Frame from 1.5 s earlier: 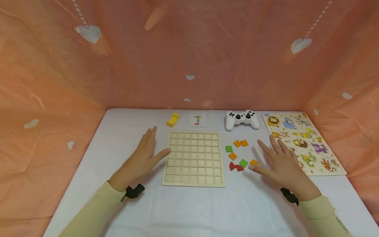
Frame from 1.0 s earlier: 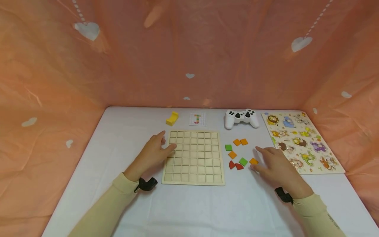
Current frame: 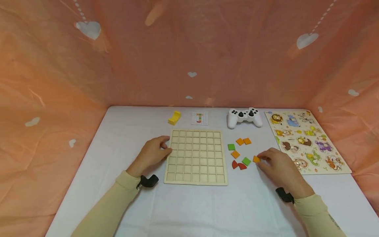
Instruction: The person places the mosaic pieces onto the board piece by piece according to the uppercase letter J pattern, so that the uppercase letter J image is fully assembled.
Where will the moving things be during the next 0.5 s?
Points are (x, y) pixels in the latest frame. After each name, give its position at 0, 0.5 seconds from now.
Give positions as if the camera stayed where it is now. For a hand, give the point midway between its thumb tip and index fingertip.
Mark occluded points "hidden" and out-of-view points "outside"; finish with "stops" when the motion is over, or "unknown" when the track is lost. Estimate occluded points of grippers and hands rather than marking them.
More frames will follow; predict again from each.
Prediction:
orange square tile: (256, 159) (241, 150)
right hand: (255, 161) (240, 152)

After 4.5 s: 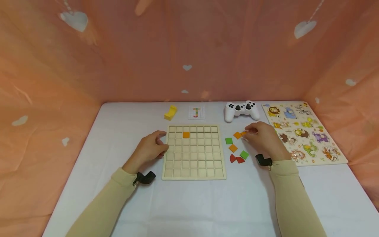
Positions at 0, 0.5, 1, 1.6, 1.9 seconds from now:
orange square tile: (244, 134) (244, 134) (246, 134) (247, 133) (236, 133)
right hand: (242, 133) (242, 136) (245, 137) (245, 135) (234, 135)

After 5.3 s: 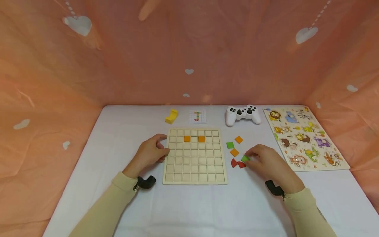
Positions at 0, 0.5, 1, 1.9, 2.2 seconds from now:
green square tile: (245, 159) (245, 159) (245, 158) (244, 155) (238, 148)
right hand: (244, 160) (245, 161) (245, 160) (244, 157) (237, 150)

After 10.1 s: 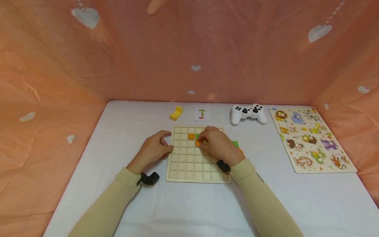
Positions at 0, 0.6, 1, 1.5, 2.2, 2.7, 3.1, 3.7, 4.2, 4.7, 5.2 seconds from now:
green square tile: (235, 144) (235, 144) (235, 144) (235, 144) (234, 143) (233, 142) (218, 141) (200, 149) stops
right hand: (197, 144) (212, 144) (231, 150) (236, 147) (233, 144) (231, 143) (216, 143) (199, 149) stops

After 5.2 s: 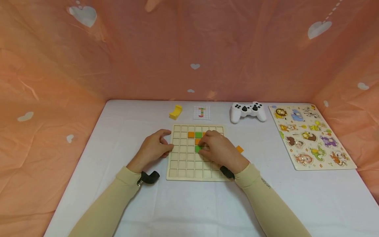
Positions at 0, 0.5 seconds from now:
right hand: (198, 150) (213, 145)

